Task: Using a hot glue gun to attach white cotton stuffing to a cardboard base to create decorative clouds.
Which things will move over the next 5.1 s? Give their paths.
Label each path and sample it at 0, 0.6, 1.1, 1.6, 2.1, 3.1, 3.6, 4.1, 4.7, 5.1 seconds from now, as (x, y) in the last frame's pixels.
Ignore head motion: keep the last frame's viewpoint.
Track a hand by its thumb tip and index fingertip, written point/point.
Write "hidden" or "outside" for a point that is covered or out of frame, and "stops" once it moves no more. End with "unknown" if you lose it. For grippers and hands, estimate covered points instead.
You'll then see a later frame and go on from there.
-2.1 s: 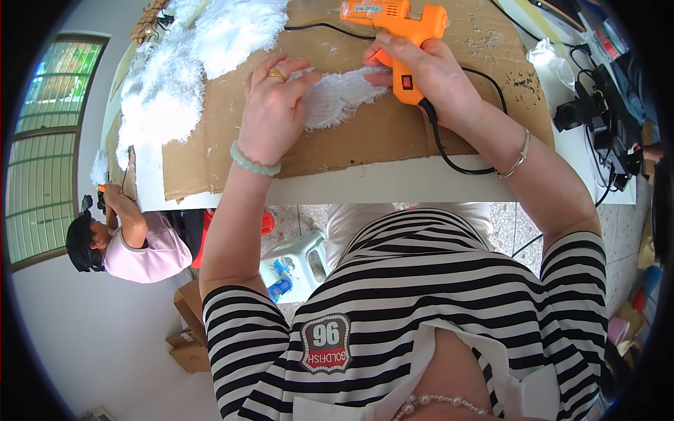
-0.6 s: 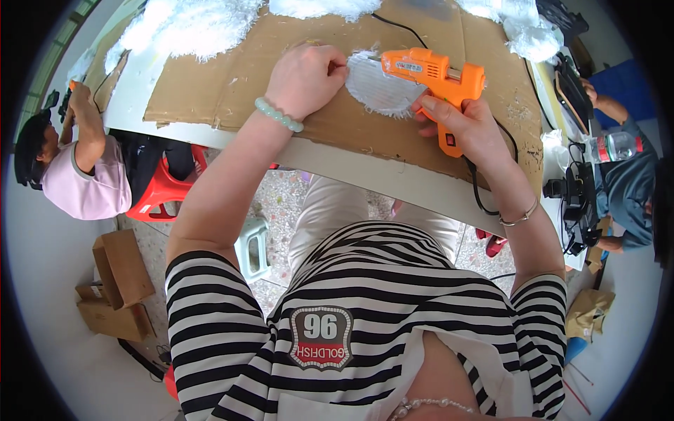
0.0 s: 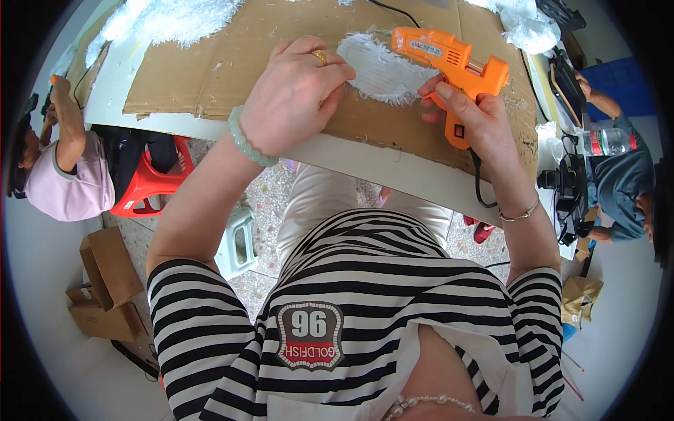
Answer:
orange hot glue gun: (455, 65) (414, 48) (418, 42) (431, 52) (450, 43) (424, 52) (419, 50) (415, 52) (422, 60) (438, 48)
white fluffy fabric piece: (383, 71) (368, 67) (366, 60) (372, 61) stops
left hand: (336, 86)/(346, 77) (337, 103)/(354, 91) (341, 101)/(357, 89) (347, 101)/(362, 89) (354, 100)/(364, 86) (354, 104)/(362, 90) (354, 99)/(362, 85) (353, 102)/(362, 89) stops
right hand: (443, 84)/(428, 80) (398, 64)/(383, 66) (405, 52)/(386, 55) (420, 64)/(400, 67) (436, 60)/(418, 55) (411, 72)/(414, 77) (407, 72)/(415, 81) (406, 76)/(414, 83) (413, 88)/(418, 85) (425, 65)/(423, 77)

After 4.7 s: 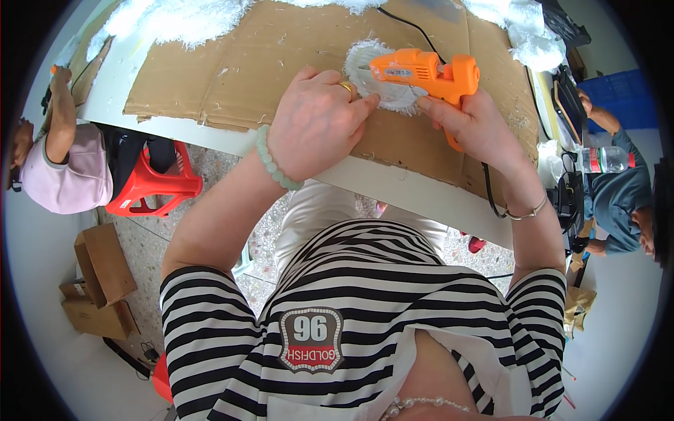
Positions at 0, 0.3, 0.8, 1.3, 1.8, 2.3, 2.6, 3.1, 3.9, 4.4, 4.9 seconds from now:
orange hot glue gun: (432, 77) (449, 66) (450, 58) (444, 57) (443, 56) (443, 55) (443, 55) (441, 55) (439, 55) (439, 55) (462, 54)
white fluffy fabric piece: (385, 83) (385, 83) (385, 83) (385, 83) (385, 83) (385, 83) (385, 83) (385, 83) (385, 83) (385, 83) (401, 88)
left hand: (356, 115)/(371, 100) (355, 115)/(370, 100) (338, 69)/(340, 61) (342, 40)/(337, 37) (346, 35)/(350, 36) (315, 49)/(321, 44) (318, 44)/(330, 34) (290, 34)/(298, 51) (323, 50)/(344, 36) (330, 43)/(360, 25) (344, 63)/(381, 53)
right hand: (422, 105)/(426, 101) (436, 83)/(432, 94) (445, 54)/(418, 58) (434, 54)/(412, 57) (435, 51)/(409, 55) (435, 53)/(407, 54) (436, 53)/(408, 55) (433, 55)/(407, 57) (428, 53)/(406, 58) (429, 53)/(405, 57) (453, 51)/(429, 44)

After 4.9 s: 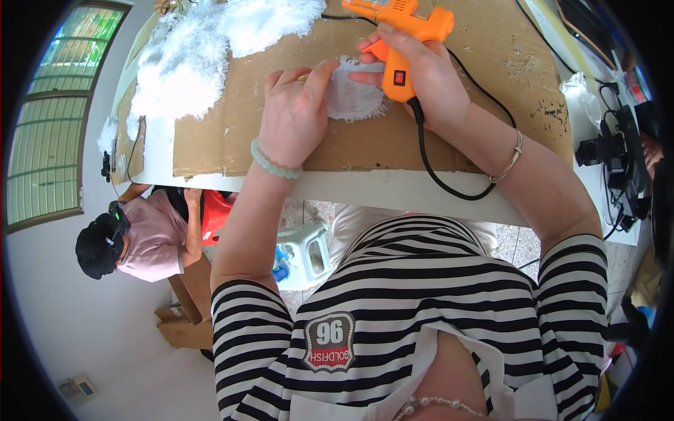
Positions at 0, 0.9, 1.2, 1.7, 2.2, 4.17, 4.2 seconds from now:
orange hot glue gun: (401, 23) (393, 30) (395, 30) (439, 58) (408, 84) (432, 92) (432, 90)
left hand: (307, 89)/(333, 64) (317, 111)/(328, 96) (309, 105)/(316, 90) (321, 117)/(316, 110) (318, 104)/(317, 104) (316, 99)/(312, 97) (316, 99)/(313, 99)
right hand: (386, 28)/(367, 33) (374, 34)/(363, 41) (374, 36)/(362, 41) (401, 17)/(382, 21) (397, 101)/(401, 104) (426, 114)/(442, 119) (428, 112)/(444, 117)

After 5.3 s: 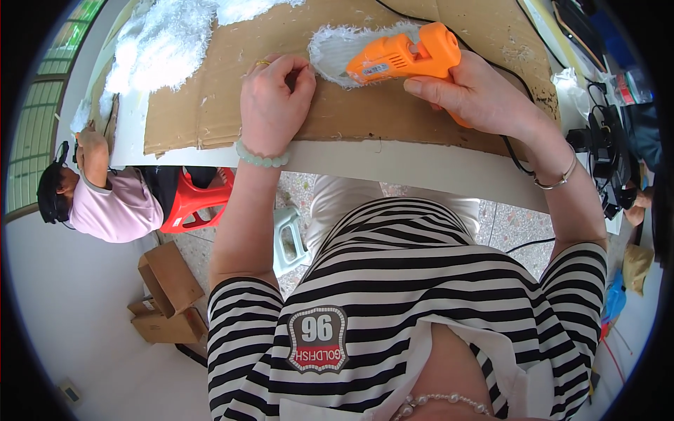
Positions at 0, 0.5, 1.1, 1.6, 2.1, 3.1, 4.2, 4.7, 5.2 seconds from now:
orange hot glue gun: (414, 63) (438, 65) (448, 71) (449, 79) (455, 66) (457, 59) (448, 75) (444, 79) (442, 85)
right hand: (411, 90)/(423, 84) (434, 89)/(441, 83) (445, 98)/(448, 93) (450, 111)/(448, 95) (453, 94)/(455, 82) (456, 86)/(459, 83) (449, 105)/(450, 89) (448, 110)/(448, 84) (444, 115)/(457, 92)

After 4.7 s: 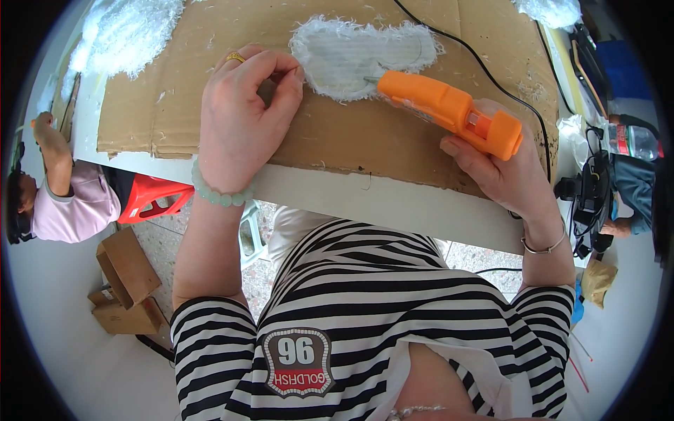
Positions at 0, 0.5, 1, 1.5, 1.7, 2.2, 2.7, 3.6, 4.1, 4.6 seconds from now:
orange hot glue gun: (455, 111) (452, 117) (485, 76) (460, 1) (453, 6) (443, 20) (441, 23) (438, 22) (439, 20) (439, 11)
white fluffy fabric piece: (359, 55) (359, 55) (359, 55) (362, 53) (361, 55) (354, 53) (355, 53) (357, 46) (366, 44) (362, 36)
left hand: (290, 75)/(290, 74) (292, 74)/(292, 71) (292, 72)/(291, 71) (313, 64)/(308, 66) (308, 35)/(299, 36) (299, 87)/(318, 70) (295, 71)/(308, 67) (314, 71)/(325, 63) (329, 70)/(338, 56) (306, 26)/(307, 12)
right hand: (452, 147)/(459, 118) (447, 151)/(467, 130) (470, 105)/(465, 104) (447, 5)/(417, 26) (442, 5)/(411, 24) (430, 2)/outside (427, 1)/outside stops

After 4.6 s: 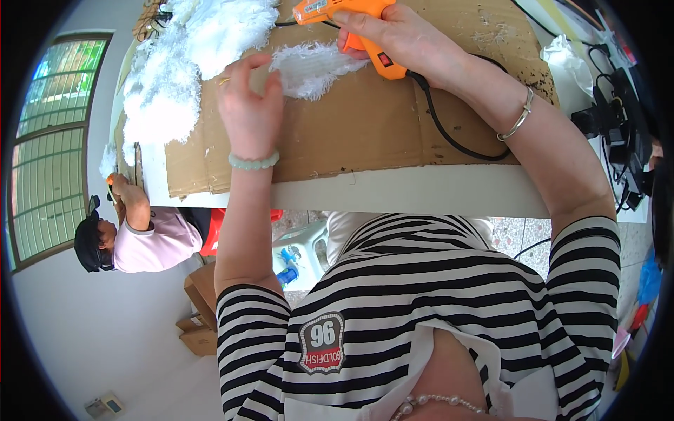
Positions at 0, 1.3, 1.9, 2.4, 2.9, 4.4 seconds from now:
orange hot glue gun: (361, 15) (362, 10) (362, 12) (362, 11) (363, 7) (460, 13)
left hand: (280, 76)/(273, 67) (232, 75)/(235, 71) (262, 93)/(266, 79) (275, 79)/(285, 66) (263, 54)/(275, 41) (228, 43)/(229, 33)
right hand: (337, 15)/(329, 22) (342, 14)/(349, 39) (340, 12)/(348, 41) (341, 14)/(348, 40) (345, 7)/(347, 34) (448, 13)/(432, 31)

